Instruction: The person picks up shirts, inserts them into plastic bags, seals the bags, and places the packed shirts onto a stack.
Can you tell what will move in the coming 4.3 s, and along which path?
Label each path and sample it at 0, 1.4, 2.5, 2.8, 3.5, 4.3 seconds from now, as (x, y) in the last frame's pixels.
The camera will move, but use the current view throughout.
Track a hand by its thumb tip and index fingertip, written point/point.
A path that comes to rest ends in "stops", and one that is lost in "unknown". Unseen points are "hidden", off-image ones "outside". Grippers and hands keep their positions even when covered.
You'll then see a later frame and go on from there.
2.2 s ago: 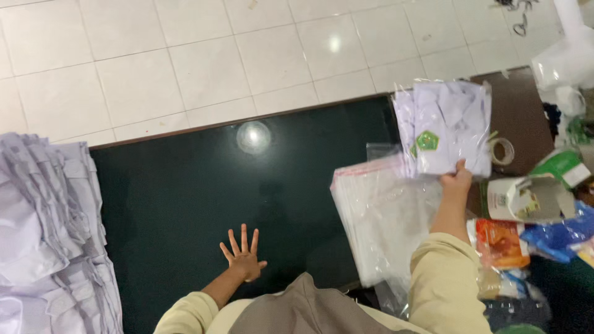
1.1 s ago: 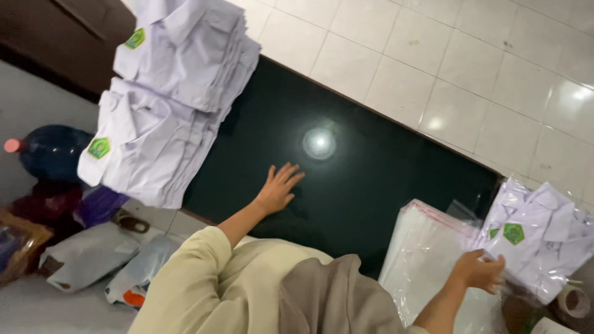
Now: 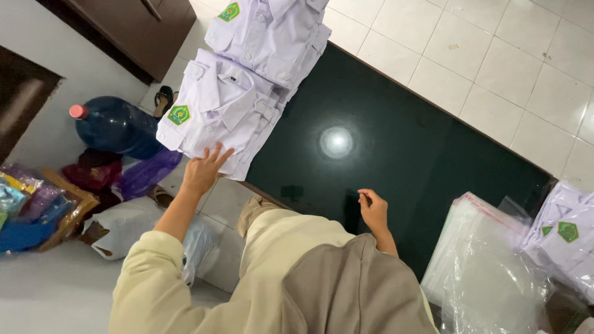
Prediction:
folded white shirt with green badge: (212, 109) (249, 147) (364, 188) stops
left hand: (224, 179)/(233, 153) (273, 189)/(280, 174) (334, 182)/(332, 184) (336, 160)/(332, 157) (351, 156)/(349, 159) (346, 156)/(340, 161)
right hand: (362, 201)/(358, 198) (317, 169)/(309, 171) (390, 212)/(398, 214) (408, 200)/(414, 204) (405, 179)/(410, 186) (398, 184)/(408, 189)

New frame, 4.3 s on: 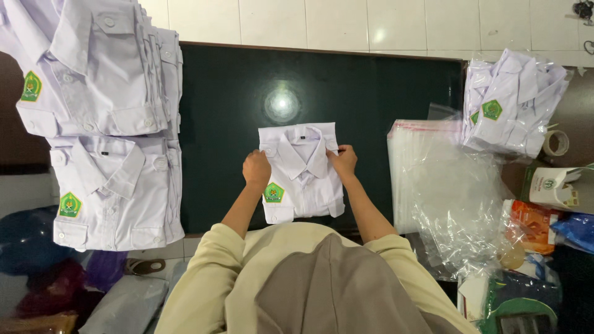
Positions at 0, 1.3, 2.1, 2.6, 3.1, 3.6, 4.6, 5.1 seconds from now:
folded white shirt with green badge: (301, 173) (298, 168) (304, 168) (304, 168) (304, 168) (304, 168) (303, 170) (333, 177)
clear plastic bag: hidden hidden (453, 184) (461, 189) (329, 183) (300, 173) (238, 172) (234, 164)
left hand: (264, 156)/(262, 163) (288, 167)/(275, 146) (243, 189)/(234, 168) (259, 180)/(259, 163) (284, 172)/(283, 171) (246, 192)/(230, 179) (211, 185)/(215, 172) (276, 188)/(277, 169)
right hand: (325, 154)/(338, 152) (314, 179)/(329, 160) (428, 187)/(429, 189) (428, 179)/(430, 180) (286, 214)/(291, 207) (343, 184)/(348, 183) (312, 173)/(351, 170) (344, 183)/(358, 172)

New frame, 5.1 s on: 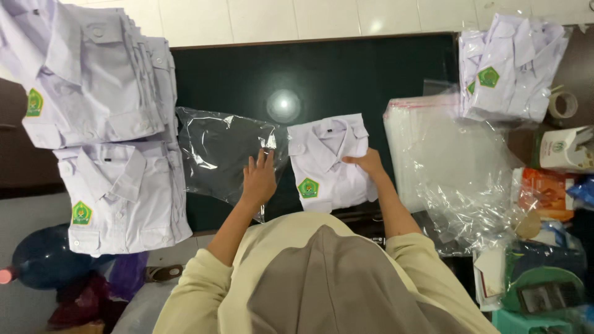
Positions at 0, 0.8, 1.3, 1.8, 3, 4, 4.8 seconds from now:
folded white shirt with green badge: (331, 163) (343, 164) (347, 161) (343, 162) (338, 163) (364, 173) (317, 181)
left hand: (272, 177)/(272, 158) (318, 149)/(303, 148) (316, 141)/(315, 140) (317, 141)/(300, 144) (336, 156)/(322, 153) (276, 183)/(274, 176) (269, 179)/(273, 165)
right hand: (341, 166)/(355, 154) (371, 136)/(381, 136) (382, 134)/(385, 133) (370, 144)/(387, 148) (316, 181)/(345, 151) (360, 177)/(372, 166) (317, 199)/(308, 179)

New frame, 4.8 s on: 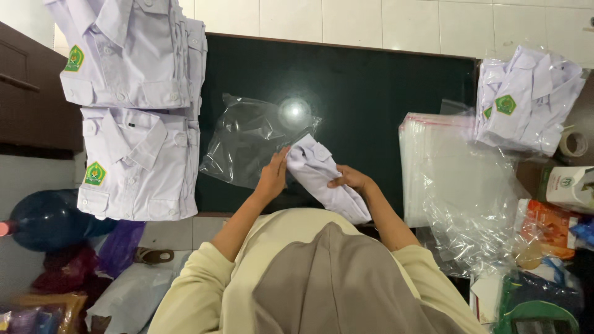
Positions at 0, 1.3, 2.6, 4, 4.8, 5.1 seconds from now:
folded white shirt with green badge: (327, 178) (371, 140) (336, 140) (334, 148) (330, 139) (330, 138)
clear plastic bag: (258, 141) (384, 113) (348, 136) (335, 146) (330, 140) (330, 139)
left hand: (285, 164)/(290, 153) (380, 174)/(361, 128) (317, 155)/(316, 166) (323, 180)/(306, 176) (307, 182)/(293, 168) (308, 176)/(297, 174)
right hand: (327, 194)/(319, 174) (362, 154)/(376, 144) (332, 141)/(351, 128) (312, 164)/(307, 148) (330, 181)/(320, 163) (319, 194)/(321, 171)

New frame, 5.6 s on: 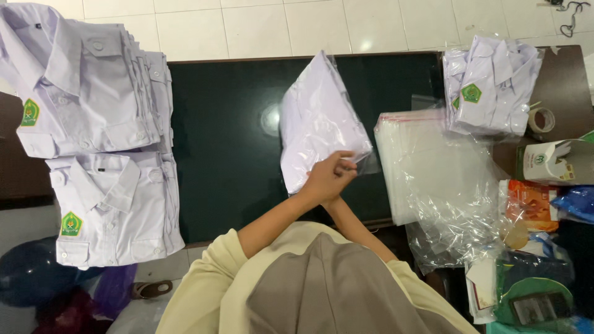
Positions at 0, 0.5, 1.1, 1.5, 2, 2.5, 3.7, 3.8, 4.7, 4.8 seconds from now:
folded white shirt with green badge: (321, 125) (297, 140) (290, 144) stops
clear plastic bag: (325, 125) (298, 143) (290, 148) (290, 147) (290, 148) (291, 147) (290, 147) (290, 148) (291, 143) (290, 143)
left hand: (352, 180)/(346, 160) (289, 193)/(275, 195) (258, 211)/(254, 196) (264, 208)/(265, 206) (259, 205)/(260, 206) (262, 206)/(260, 208) (260, 211)/(263, 207) (265, 214)/(270, 205) (291, 192)/(299, 188) (286, 195)/(296, 189)
right hand: (301, 181)/(300, 173) (299, 191)/(299, 193) (341, 200)/(331, 196) (333, 196)/(331, 197) (334, 193)/(335, 195) (342, 199)/(338, 199) (335, 195)/(336, 197) (334, 195)/(335, 197) (307, 199)/(308, 197) (308, 197)/(308, 195)

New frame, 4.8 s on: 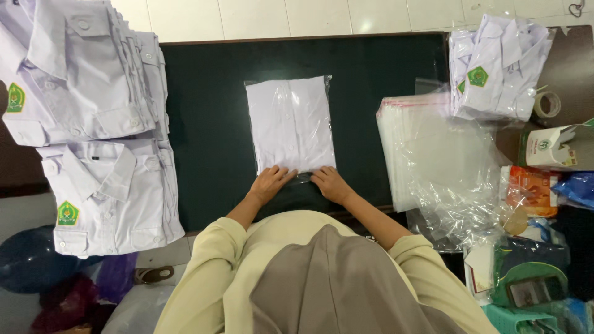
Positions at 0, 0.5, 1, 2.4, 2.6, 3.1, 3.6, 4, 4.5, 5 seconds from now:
left hand: (287, 182)/(297, 175) (282, 184)/(282, 182) (285, 179)/(281, 178) (293, 172)/(287, 174) (292, 172)/(287, 174) (290, 176)/(285, 172) (267, 189)/(264, 189) (262, 178)/(259, 181) (286, 175)/(295, 158) (287, 174)/(291, 156)
right hand: (310, 184)/(309, 182) (312, 181)/(313, 181) (309, 170)/(311, 171) (331, 163)/(339, 158) (334, 163)/(335, 151) (299, 183)/(298, 159) stops

